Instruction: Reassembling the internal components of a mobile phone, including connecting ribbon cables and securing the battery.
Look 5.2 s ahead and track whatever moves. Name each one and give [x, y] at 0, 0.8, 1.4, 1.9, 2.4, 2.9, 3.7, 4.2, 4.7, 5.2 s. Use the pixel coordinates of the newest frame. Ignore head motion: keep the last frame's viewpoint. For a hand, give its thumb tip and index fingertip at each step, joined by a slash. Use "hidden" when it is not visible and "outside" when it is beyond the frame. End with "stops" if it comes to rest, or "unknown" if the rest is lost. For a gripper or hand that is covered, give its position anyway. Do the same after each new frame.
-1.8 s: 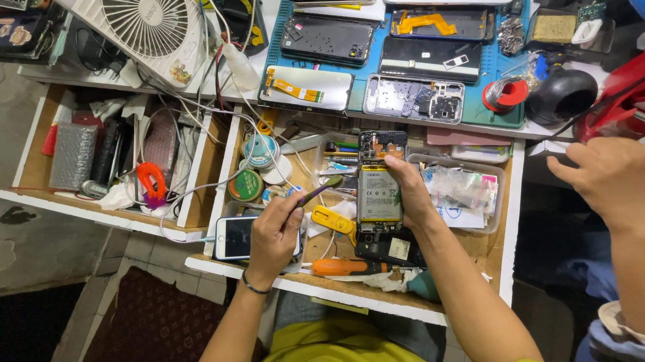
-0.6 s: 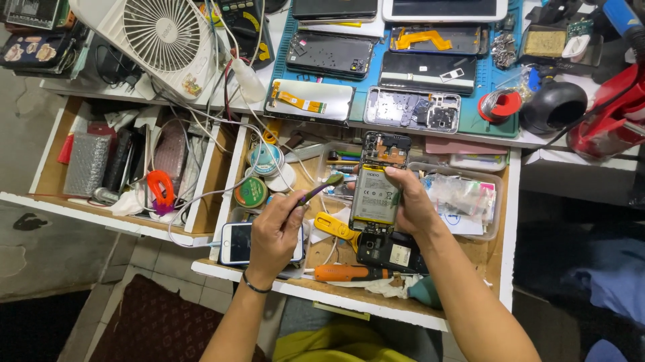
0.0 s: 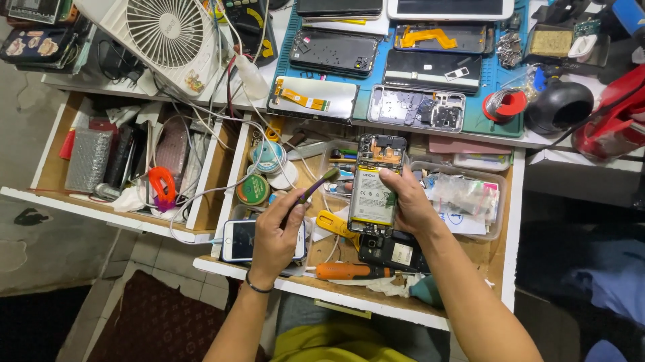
opened smartphone with exposed battery: [376, 186] [380, 186] [372, 191] [371, 192] [371, 192] [371, 192] [376, 188] [405, 169] stops
purple and green toothbrush: [301, 199] [297, 200] [339, 196] [339, 197] [342, 197] [336, 196] [345, 189] [379, 174] stops
left hand: [303, 205]/[308, 189] [293, 205]/[302, 193] [335, 205]/[343, 186] [335, 206]/[346, 190] [337, 204]/[348, 188] [332, 205]/[341, 191] [342, 197]/[352, 182] [372, 180]/[383, 164] stops
right hand: [379, 174]/[372, 170] [382, 174]/[379, 162] [381, 178]/[377, 170] [380, 181]/[376, 173] [379, 181]/[374, 174] [380, 182]/[376, 173] [385, 176]/[383, 168] [410, 157]/[401, 148] [409, 161]/[403, 146] [406, 166]/[403, 149]

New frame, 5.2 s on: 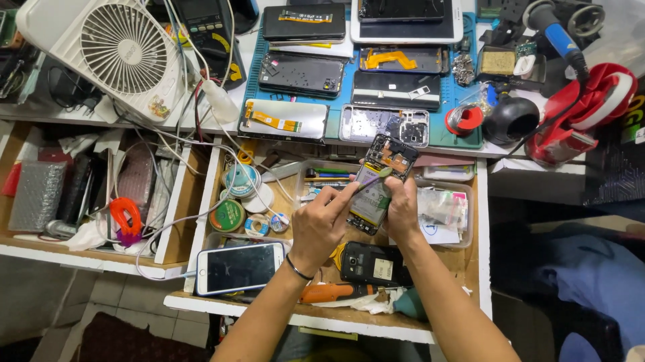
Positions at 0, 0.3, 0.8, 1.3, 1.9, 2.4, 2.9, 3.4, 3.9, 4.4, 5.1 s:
purple and green toothbrush: [354, 193] [355, 192] [352, 191] [354, 191] [346, 189] [342, 188] [345, 188] [350, 190] stops
left hand: [347, 199]/[358, 183] [346, 200]/[358, 183] [344, 200]/[355, 183] [346, 200]/[356, 184] [338, 197]/[352, 180] [333, 196]/[347, 180] [335, 195]/[350, 180] [342, 198]/[355, 181] stops

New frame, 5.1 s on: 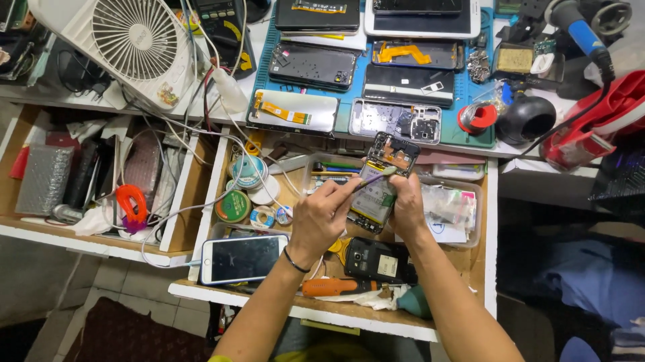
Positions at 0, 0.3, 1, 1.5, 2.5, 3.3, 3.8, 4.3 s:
opened smartphone with exposed battery: [381, 184] [381, 183] [376, 183] [367, 189] [372, 178] [376, 179] [378, 179] [381, 175]
purple and green toothbrush: [358, 187] [326, 180] [325, 152] [326, 155] [342, 171] [345, 176] [345, 173] [341, 166]
left hand: [350, 196]/[362, 180] [319, 190]/[330, 175] [322, 162]/[328, 147] [324, 163]/[330, 147] [366, 182]/[346, 193] [367, 183]/[350, 194] [367, 181]/[349, 194] [341, 174]/[344, 169]
right hand: [390, 174]/[381, 174] [389, 173]/[376, 171] [389, 173]/[394, 152] [390, 178]/[388, 148] [391, 166]/[399, 156] [404, 163]/[407, 164] [406, 164]/[408, 163] [409, 158]/[412, 159]

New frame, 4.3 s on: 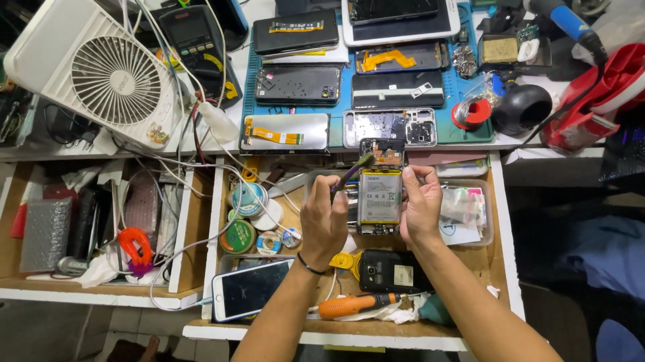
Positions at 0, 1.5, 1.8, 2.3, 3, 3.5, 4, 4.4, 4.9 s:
purple and green toothbrush: [339, 185] [366, 188] [362, 185] stops
left hand: [340, 194]/[342, 187] [362, 196]/[370, 183] [356, 193]/[363, 182] stops

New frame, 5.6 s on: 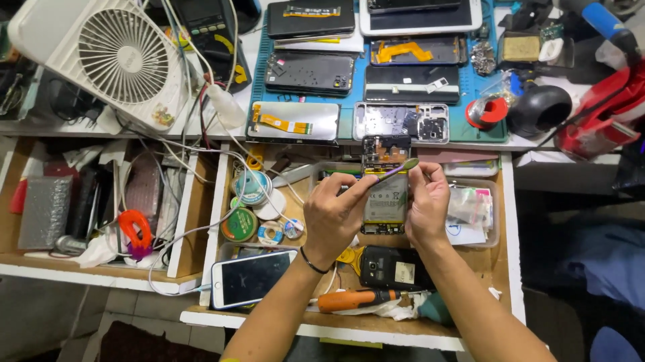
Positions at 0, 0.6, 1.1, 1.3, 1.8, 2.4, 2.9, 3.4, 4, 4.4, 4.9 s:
opened smartphone with exposed battery: [386, 185] [399, 179] [399, 177] [394, 175] [392, 158] [372, 206] [362, 208] [377, 207] [372, 212] [369, 214] [368, 217]
purple and green toothbrush: [377, 181] [335, 170] [351, 173] [341, 173] [319, 161] [305, 164] [300, 163] [338, 180] [343, 192] [343, 183] [344, 190]
left hand: [364, 187]/[375, 177] [339, 182]/[342, 164] [381, 193]/[363, 195] [373, 189]/[353, 196] [350, 170]/[333, 177] [345, 180]/[318, 185] [326, 164]/[313, 183] [361, 186]/[341, 191] [355, 189]/[361, 171] stops
right hand: [413, 166]/[414, 168] [431, 161]/[431, 161] [443, 164]/[440, 159] [446, 168]/[429, 150] [400, 174]/[403, 158] [431, 169]/[374, 184] [371, 200]/[358, 190] [371, 192]/[372, 190] [370, 197]/[367, 196] stops

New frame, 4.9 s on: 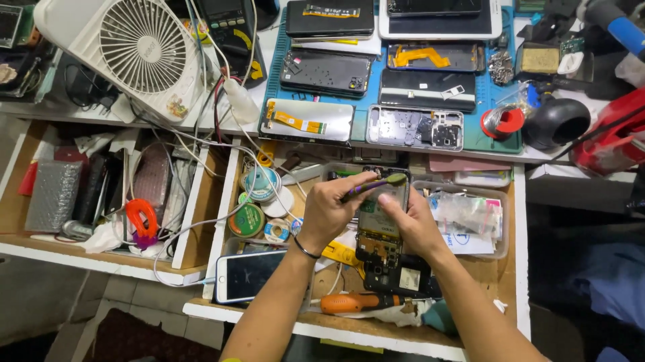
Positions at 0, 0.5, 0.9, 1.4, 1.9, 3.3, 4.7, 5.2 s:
opened smartphone with exposed battery: [382, 218] [382, 217] [382, 217] [384, 217] [382, 222] [385, 213] [398, 216] [391, 224]
purple and green toothbrush: [360, 189] [362, 191] [358, 189] [357, 199] [362, 191] [364, 202] [329, 158] [372, 180]
left hand: [370, 189]/[377, 173] [369, 191]/[377, 175] [376, 191]/[375, 172] [378, 191]/[380, 175] [375, 193]/[377, 177] [376, 192]/[381, 177] [330, 162]/[333, 160] [375, 186]/[373, 177]
right hand: [384, 200]/[377, 194] [383, 201]/[376, 192] [384, 200]/[376, 192] [384, 201]/[377, 193] [382, 205]/[375, 196] [384, 197]/[386, 187] [404, 184]/[402, 185] [394, 187]/[390, 191]

